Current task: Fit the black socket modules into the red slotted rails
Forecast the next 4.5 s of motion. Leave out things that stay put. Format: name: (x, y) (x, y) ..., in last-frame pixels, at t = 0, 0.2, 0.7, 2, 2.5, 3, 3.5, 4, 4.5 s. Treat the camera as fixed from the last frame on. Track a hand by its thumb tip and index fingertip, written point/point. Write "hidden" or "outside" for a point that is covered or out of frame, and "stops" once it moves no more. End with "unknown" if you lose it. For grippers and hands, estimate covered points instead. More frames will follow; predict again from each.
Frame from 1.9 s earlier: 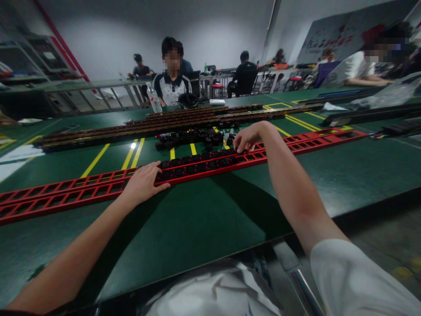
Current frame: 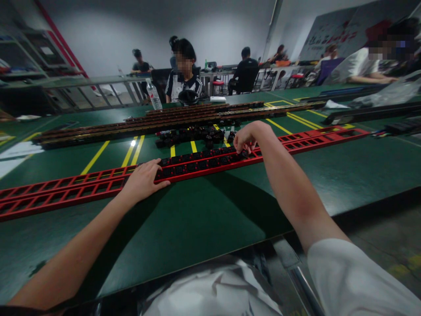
black socket module: hidden hidden hidden hidden hidden (209, 140) (208, 140) (206, 145) (220, 142)
right hand: (235, 157)/(240, 152) (235, 156)/(240, 152) (233, 157)/(240, 152) (231, 148)/(240, 142) (234, 153)/(239, 146) (209, 146)/(206, 145) (210, 143)/(203, 140) (214, 146)/(202, 148) (225, 145)/(218, 145)

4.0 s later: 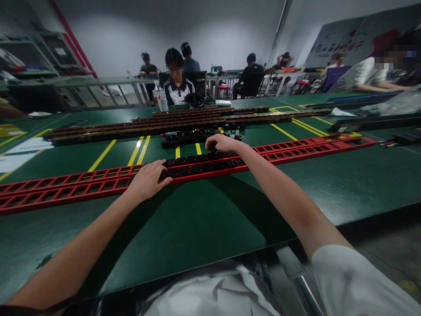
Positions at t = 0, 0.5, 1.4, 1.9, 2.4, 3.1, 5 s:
black socket module: (211, 147) (226, 145) (242, 145) (254, 146) (255, 149) stops
right hand: (219, 149)/(207, 151) (230, 148)/(223, 148) (240, 150)/(243, 144) (246, 150)/(249, 145) (245, 151)/(251, 148) stops

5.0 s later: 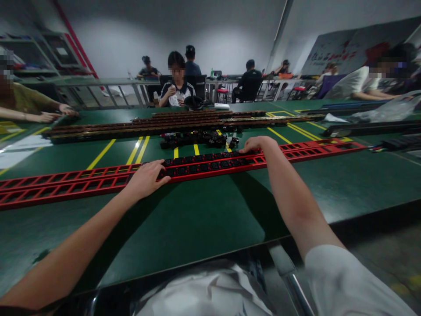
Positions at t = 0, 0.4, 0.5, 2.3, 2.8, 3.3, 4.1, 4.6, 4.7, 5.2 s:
black socket module: (249, 152) (251, 152) (251, 152) (245, 154) (247, 152) (244, 150) (226, 153) (214, 154) stops
long red slotted rail: (201, 158) (201, 158) (201, 158) (201, 158) (201, 158) (200, 157) (165, 157) stops
left hand: (169, 177)/(165, 173) (170, 177)/(165, 173) (170, 177)/(165, 172) (170, 176)/(165, 172) (167, 173)/(164, 172) (164, 167)/(158, 172) (151, 162)/(142, 171) (158, 167)/(152, 171) stops
right hand: (240, 154)/(247, 153) (248, 153)/(250, 152) (248, 153)/(250, 152) (220, 157)/(229, 155) (240, 152)/(250, 151) (238, 152)/(250, 152) unknown

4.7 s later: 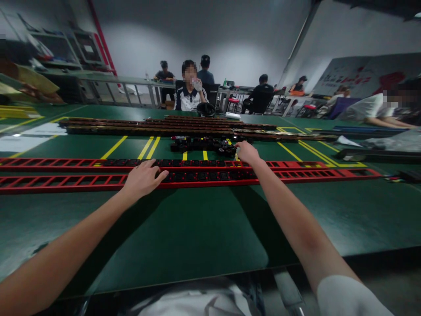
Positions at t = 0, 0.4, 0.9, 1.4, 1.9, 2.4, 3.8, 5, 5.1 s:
right hand: (240, 152)/(235, 148) (232, 155)/(228, 150) (230, 156)/(225, 153) (229, 155)/(227, 152) (222, 151)/(218, 150) (223, 156)/(218, 155) (225, 156)/(224, 157) (226, 161)/(227, 162) (228, 163)/(229, 163)

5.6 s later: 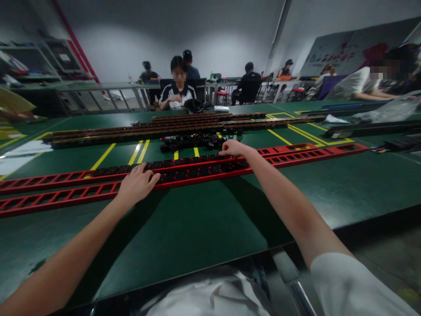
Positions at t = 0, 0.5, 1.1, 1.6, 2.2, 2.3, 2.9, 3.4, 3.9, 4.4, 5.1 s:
right hand: (221, 155)/(224, 155) (236, 148)/(237, 141) (234, 147)/(235, 141) (237, 143)/(235, 141) (234, 145)/(235, 139) stops

